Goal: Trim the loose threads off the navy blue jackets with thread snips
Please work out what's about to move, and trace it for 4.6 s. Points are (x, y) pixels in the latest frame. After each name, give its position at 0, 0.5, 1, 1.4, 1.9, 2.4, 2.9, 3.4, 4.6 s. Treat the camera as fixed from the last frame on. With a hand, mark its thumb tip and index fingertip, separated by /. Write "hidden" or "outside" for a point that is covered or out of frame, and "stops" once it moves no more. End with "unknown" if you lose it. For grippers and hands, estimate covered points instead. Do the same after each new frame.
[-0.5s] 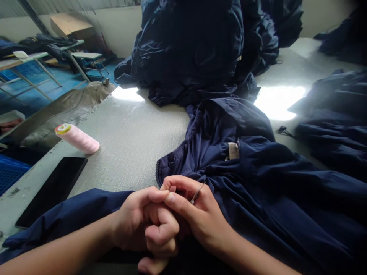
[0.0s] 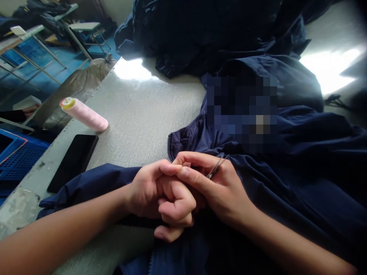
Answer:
navy blue hooded jacket: (252, 191) (252, 191) (248, 189) (247, 197) (226, 190) (244, 233) (247, 274) (253, 260) (210, 202)
metal thread snips: (216, 168) (220, 170) (235, 171) (244, 176) (290, 139) outside outside outside outside
left hand: (183, 166)/(159, 206) (185, 179)/(167, 205) (183, 173)/(189, 161) (190, 182)/(187, 155) (160, 150)/(167, 135) (293, 215)/(297, 179) (242, 257)/(257, 221) (261, 225)/(290, 195) unknown
right hand: (174, 170)/(174, 175) (184, 166)/(175, 177) (195, 158)/(188, 166) (203, 185)/(199, 185) (256, 130)/(251, 140) (355, 172)/(324, 155) outside/(361, 196) (358, 205)/(329, 195) outside

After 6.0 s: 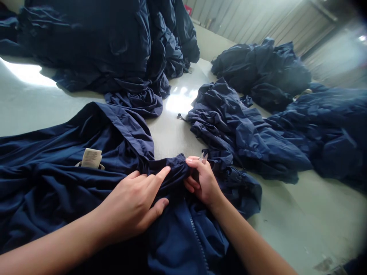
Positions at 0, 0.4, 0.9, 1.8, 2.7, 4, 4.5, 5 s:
navy blue hooded jacket: (115, 214) (114, 217) (107, 226) (109, 232) (115, 218) (112, 215) (111, 217) (114, 209)
metal thread snips: (203, 159) (202, 162) (198, 168) (184, 177) (195, 175) (175, 178) (181, 173) (177, 172)
left hand: (165, 197)/(171, 168) (161, 183)/(167, 166) (166, 185)/(166, 174) (164, 192)/(152, 193) (164, 183)/(160, 184) (161, 177)/(159, 178) (163, 180)/(160, 180) (164, 177)/(161, 180)
right hand: (185, 159)/(191, 171) (185, 162)/(191, 172) (177, 171)/(177, 158) (164, 183)/(165, 183) (183, 172)/(182, 169) (163, 179)/(165, 192) (169, 177)/(169, 174) (165, 176)/(163, 172)

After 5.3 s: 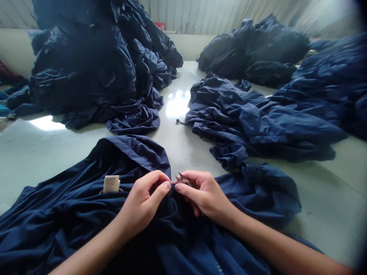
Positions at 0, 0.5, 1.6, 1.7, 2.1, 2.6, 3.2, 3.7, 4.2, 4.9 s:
navy blue hooded jacket: (132, 229) (133, 241) (139, 217) (140, 221) (135, 242) (134, 251) (133, 256) (137, 238) (136, 244) (137, 240)
metal thread snips: (183, 180) (183, 182) (193, 188) (193, 189) (182, 189) (180, 193) (179, 194) (178, 193) (177, 193) (198, 173)
left hand: (170, 183)/(171, 192) (173, 190)/(175, 187) (175, 190)/(173, 190) (174, 189)/(174, 189) (171, 191)/(170, 190) (171, 194)/(170, 191) (170, 195)/(171, 192) stops
right hand: (173, 187)/(176, 191) (173, 193)/(176, 191) (187, 182)/(178, 184) (189, 180)/(178, 184) (182, 191)/(180, 189) (179, 197)/(178, 193) (179, 199)/(176, 195) (179, 197)/(174, 193) (179, 196)/(175, 193) (182, 180)/(184, 180)

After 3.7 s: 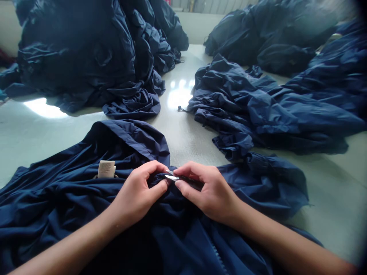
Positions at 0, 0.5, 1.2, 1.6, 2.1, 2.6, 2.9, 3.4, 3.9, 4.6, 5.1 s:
navy blue hooded jacket: (132, 222) (130, 227) (131, 223) (128, 231) (115, 262) outside outside outside (129, 269) (148, 246) (164, 219)
metal thread snips: (177, 179) (176, 179) (199, 159) (198, 157) (196, 160) (145, 209) (176, 188) (292, 217) (222, 145) (307, 182) outside
left hand: (167, 181)/(170, 178) (168, 181)/(170, 179) (170, 183)/(172, 175) (170, 178)/(171, 170) (154, 160)/(161, 161) (164, 161)/(162, 156) (163, 162)/(162, 155) (152, 243)/(160, 208) (145, 214)/(147, 178) (164, 204)/(170, 190) outside
right hand: (177, 183)/(172, 179) (177, 183)/(173, 179) (181, 166)/(183, 166) (183, 166)/(190, 169) (181, 165)/(192, 168) (113, 228)/(141, 226) (157, 203)/(173, 203) (217, 206)/(216, 237) (213, 144)/(218, 162) outside/(344, 158) (359, 191)/(322, 193)

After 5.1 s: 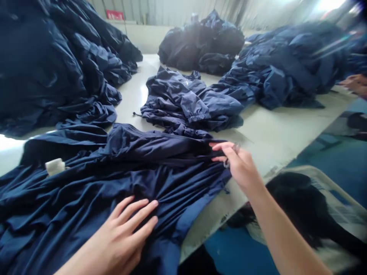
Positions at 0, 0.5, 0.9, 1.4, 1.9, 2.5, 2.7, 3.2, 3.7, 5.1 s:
navy blue hooded jacket: (109, 195) (124, 198) (116, 201) (115, 200) (120, 195) (85, 228) (92, 219) (62, 222) (64, 234) outside
metal thread snips: (231, 155) (250, 183) (232, 178) (242, 178) (259, 178) (132, 236) (147, 182) hidden hidden outside
left hand: (138, 236)/(160, 223) (172, 218)/(180, 204) (169, 239)/(174, 194) (173, 251)/(175, 196) (171, 251)/(184, 225) outside/(67, 252) (66, 257)/(68, 223) (52, 206)/(63, 195) outside outside
right hand: (219, 145)/(211, 152) (244, 165)/(227, 169) (223, 166)/(216, 171) (238, 163)/(231, 169) (248, 165)/(245, 177) (131, 231)/(122, 234) (142, 185)/(136, 183) (124, 167)/(120, 170) (119, 212)/(120, 214) outside

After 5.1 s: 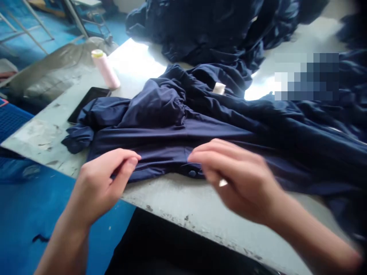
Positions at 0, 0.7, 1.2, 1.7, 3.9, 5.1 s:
navy blue hooded jacket: (201, 137) (175, 126) (209, 143) (238, 179) (224, 174) (226, 135)
metal thread snips: (222, 182) (167, 167) (235, 168) hidden (282, 237) (227, 122)
left hand: (136, 160)/(142, 159) (62, 127)/(91, 136) unknown
right hand: (204, 165)/(185, 169) (163, 163)/(150, 164) (240, 162)/(221, 147) unknown

